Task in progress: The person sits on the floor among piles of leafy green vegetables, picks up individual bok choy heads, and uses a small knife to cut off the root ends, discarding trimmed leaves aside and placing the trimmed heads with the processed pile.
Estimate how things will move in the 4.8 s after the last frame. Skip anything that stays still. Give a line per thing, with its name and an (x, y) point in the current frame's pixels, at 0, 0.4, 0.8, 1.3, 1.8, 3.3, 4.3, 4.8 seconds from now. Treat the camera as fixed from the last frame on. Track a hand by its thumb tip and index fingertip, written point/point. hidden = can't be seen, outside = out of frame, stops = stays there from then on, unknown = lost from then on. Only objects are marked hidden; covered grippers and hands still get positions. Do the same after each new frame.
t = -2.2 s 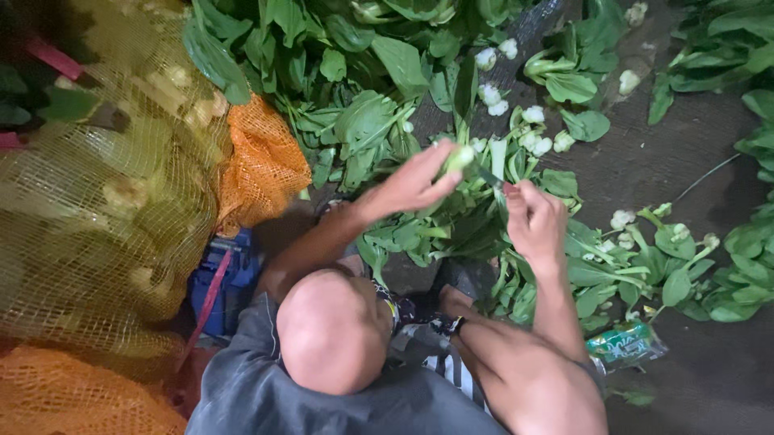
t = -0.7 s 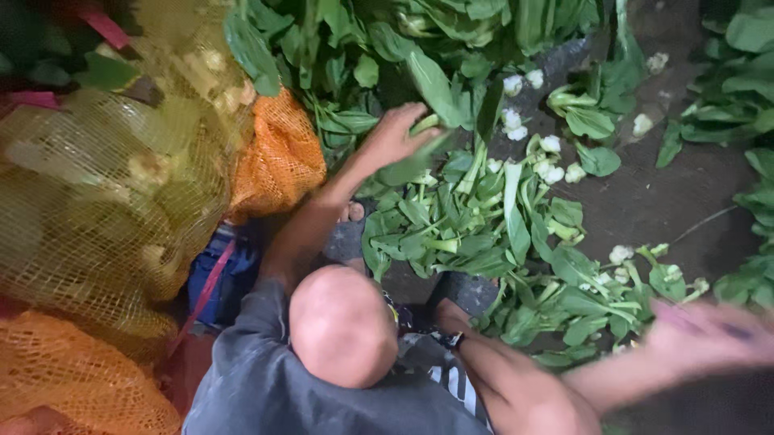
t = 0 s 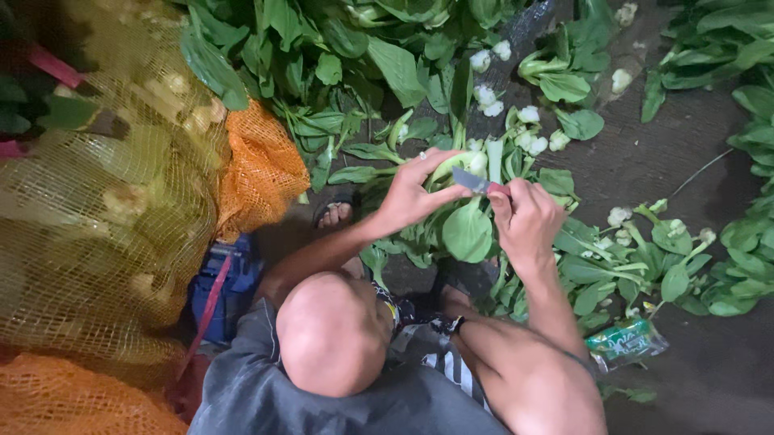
small knife with red handle: (486, 186) (498, 182) (521, 180) (578, 191) (528, 194) (498, 185) (639, 202) (536, 180)
slender bok choy head: (460, 169) (458, 175) (463, 191) (481, 207) (490, 195) hidden hidden hidden
pale-stemmed bok choy head: hidden hidden hidden outside (323, 3) (454, 190) (568, 223) (528, 198)
plump bok choy head: hidden hidden hidden outside outside hidden outside (469, 139)
left hand: (464, 193)/(462, 153) (461, 196)/(460, 160) (469, 210)/(472, 177) (418, 92)/(408, 73) outside (464, 219)/(476, 190) outside (488, 163)/(489, 100)
right hand: (488, 191)/(508, 199) (516, 177)/(523, 188) (493, 189)/(496, 178) (542, 188)/(546, 189) (499, 207)/(520, 186) (502, 194)/(517, 193) (572, 227)/(589, 203) (515, 193)/(543, 182)

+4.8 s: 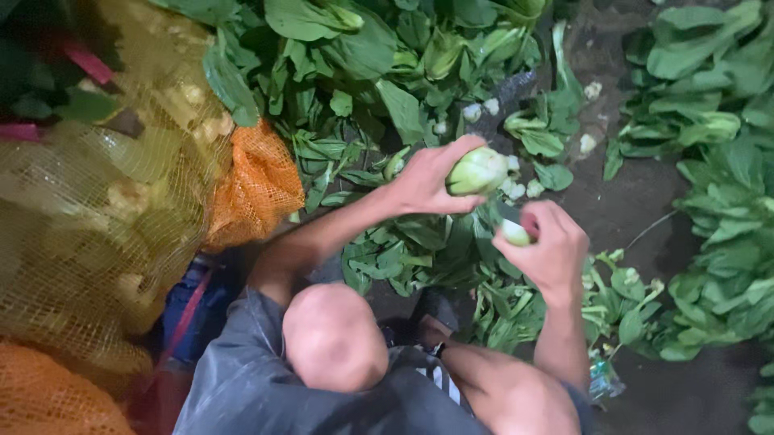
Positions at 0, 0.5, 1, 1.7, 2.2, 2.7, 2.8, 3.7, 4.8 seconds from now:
small knife with red handle: (520, 219) (498, 216) (507, 215) (567, 232) (606, 243) (559, 224) (557, 223) (473, 231) (572, 227)
pale-stemmed bok choy head: (513, 233) (495, 231) (462, 246) hidden hidden hidden hidden hidden hidden
plump bok choy head: (475, 173) (474, 203) (473, 204) hidden hidden hidden hidden hidden hidden
round-based bok choy head: (443, 54) (443, 54) (443, 54) (443, 54) (443, 54) (443, 54) (400, 89) (451, 210) (516, 236)
large bok choy head: hidden hidden hidden hidden (360, 92) (345, 111) stops
left hand: (479, 199)/(485, 145) (476, 232)/(474, 186) (454, 200)/(460, 187) (372, 153)/(371, 141) (352, 125)/(384, 107) (400, 143)/(397, 98) (400, 123)/(400, 74) (466, 242)/(465, 208) (436, 226)/(438, 213)
right hand: (500, 229)/(526, 220) (489, 227)/(508, 217) (473, 245)/(481, 215) (700, 289)/(705, 279) (587, 234)/(586, 228) (544, 223)/(537, 216) (538, 224)/(530, 217) (498, 217)/(491, 230) (518, 247)/(549, 221)

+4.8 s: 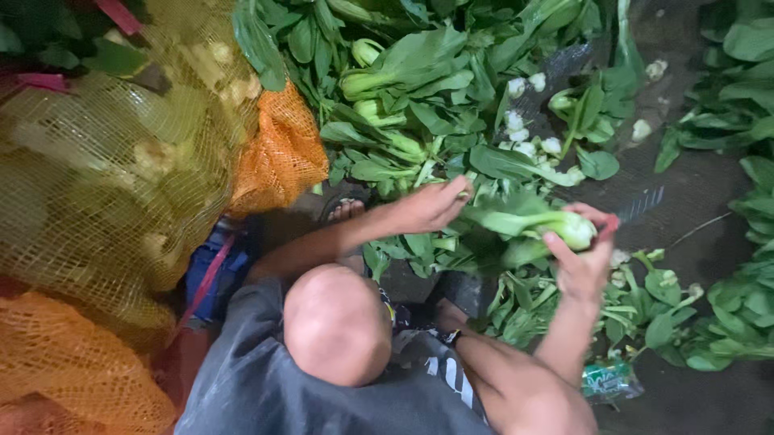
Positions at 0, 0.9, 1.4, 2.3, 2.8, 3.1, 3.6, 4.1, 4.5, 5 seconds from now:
small knife with red handle: (612, 222) (529, 218) (534, 203) (541, 214) (548, 174) (553, 150) (562, 100) (518, 182) (494, 184) (544, 161)
round-based bok choy head: (550, 227) (536, 238) (542, 216) (514, 230) hidden hidden hidden hidden hidden hidden
leafy bok choy head: (402, 146) (493, 184) (492, 202) (505, 193) hidden hidden hidden hidden hidden hidden
large bok choy head: (377, 80) (377, 80) (377, 80) (377, 80) (393, 93) (402, 99) (394, 98) (421, 139) (461, 163) (467, 171)
left hand: (463, 210)/(465, 196) (490, 209)/(497, 148) (494, 228)/(493, 190) (366, 108)/(385, 113) (399, 127)/(380, 104) (397, 142)/(379, 89) (381, 115)/(371, 86) (438, 167)/(425, 121) (469, 190)/(469, 143) (468, 189)/(472, 154)
right hand: (549, 238)/(587, 214) (519, 237)/(539, 213) (531, 216)/(546, 199) (501, 242)/(523, 200) outside unknown

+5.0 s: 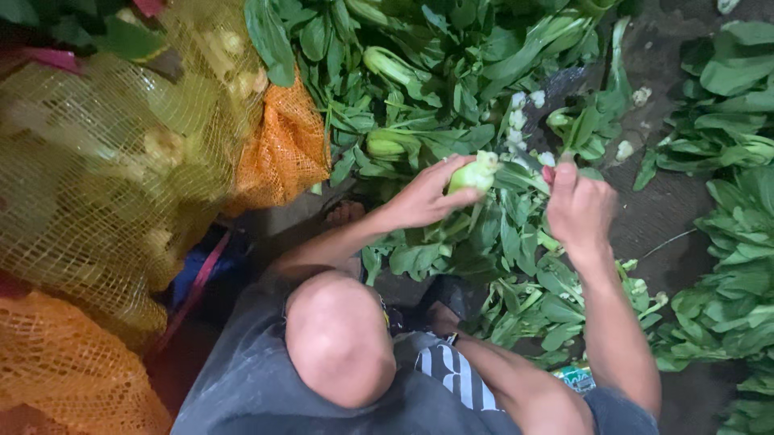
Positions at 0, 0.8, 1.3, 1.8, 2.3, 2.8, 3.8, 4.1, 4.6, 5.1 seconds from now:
small knife with red handle: (545, 174) (526, 184) (517, 166) (559, 170) (565, 171) (641, 179) (492, 202) (494, 200) (542, 185) (535, 208)
large bok choy head: (472, 179) (493, 199) (486, 199) (510, 189) (498, 190) (563, 201) (499, 217) (500, 214) (527, 227) (508, 221)
stout bok choy head: (393, 144) (393, 144) (393, 144) (393, 144) (393, 144) (412, 152) (462, 175) (465, 182) (467, 185) (483, 199)
left hand: (475, 197)/(479, 163) (484, 226)/(484, 191) (469, 191)/(476, 177) (449, 191)/(445, 193) (500, 216)/(492, 190) (414, 176)/(409, 127) (472, 214)/(463, 154) (469, 215)/(463, 158) (464, 186)/(472, 158) (451, 176)/(465, 168)
right hand: (552, 167)/(546, 191) (503, 208)/(501, 176) (492, 197)/(498, 166) (517, 197)/(525, 163) (524, 210)/(548, 167) (594, 199)/(591, 165) (482, 221)/(508, 196) (491, 211)/(513, 195) (508, 230)/(507, 214) (493, 219)/(498, 198)

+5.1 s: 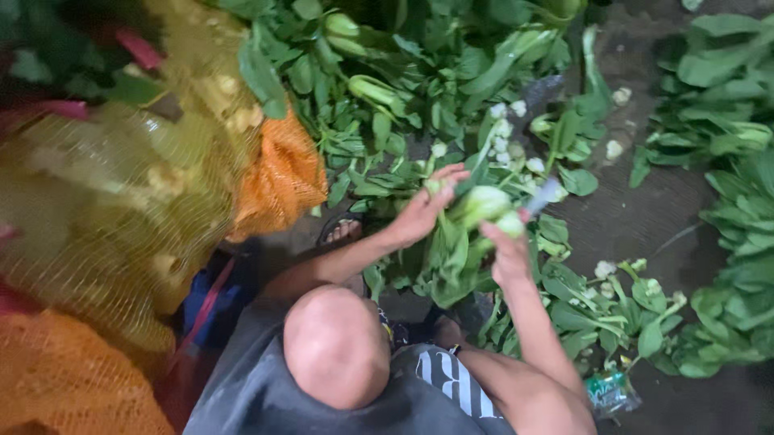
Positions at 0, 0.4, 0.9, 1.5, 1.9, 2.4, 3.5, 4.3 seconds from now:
small knife with red handle: (528, 213) (542, 214) (563, 216) (495, 194) (536, 188) (611, 196) (491, 217) (570, 196)
narrow bok choy head: (375, 93) (375, 93) (421, 122) (463, 191) (457, 176) (540, 197) (498, 228) (532, 226)
thick bok choy head: (345, 34) (345, 34) (345, 34) (345, 34) (345, 34) (345, 34) (459, 192) (461, 180)
left hand: (442, 188)/(455, 180) (384, 109)/(373, 116) (417, 124)/(414, 98) (465, 215)/(469, 186) (460, 187)/(469, 168) (389, 63)/(390, 72) (465, 231)/(477, 182) (445, 169)/(455, 157)
right hand: (488, 227)/(492, 206) (736, 266)/(719, 247) (582, 196)/(557, 198) (499, 195)/(510, 204) (550, 190)/(530, 210) (564, 201)/(566, 186) (490, 219)/(506, 210) (517, 229)/(527, 213)

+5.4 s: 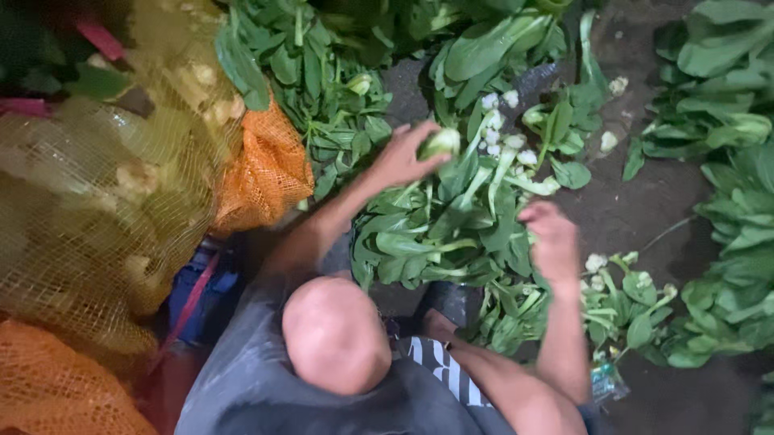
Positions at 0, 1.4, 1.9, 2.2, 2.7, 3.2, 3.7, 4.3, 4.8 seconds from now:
small knife with red handle: (532, 215) (549, 187) (757, 365) (694, 259) (516, 212) (497, 226) (505, 210) (511, 213) (583, 220)
small curved bok choy head: (440, 144) (485, 208) hidden hidden hidden hidden hidden hidden hidden
long bok choy head: (513, 34) (513, 34) (513, 34) (522, 28) (473, 177) (468, 202) (455, 215) (478, 214) (512, 222)
left hand: (447, 161)/(441, 132) (429, 161)/(436, 170) (509, 83)/(505, 51) (526, 40)/outside (482, 218)/(486, 153) (475, 236)/(480, 196) (462, 243)/(474, 219) (454, 182)/(462, 185) (410, 146)/(411, 136)
right hand: (545, 212)/(527, 210) (505, 215)/(506, 198) outside (669, 257)/(658, 244) (517, 219)/(525, 220) (497, 235)/(510, 233) (511, 223)/(510, 222) (470, 229)/(484, 199) (538, 227)/(549, 208)

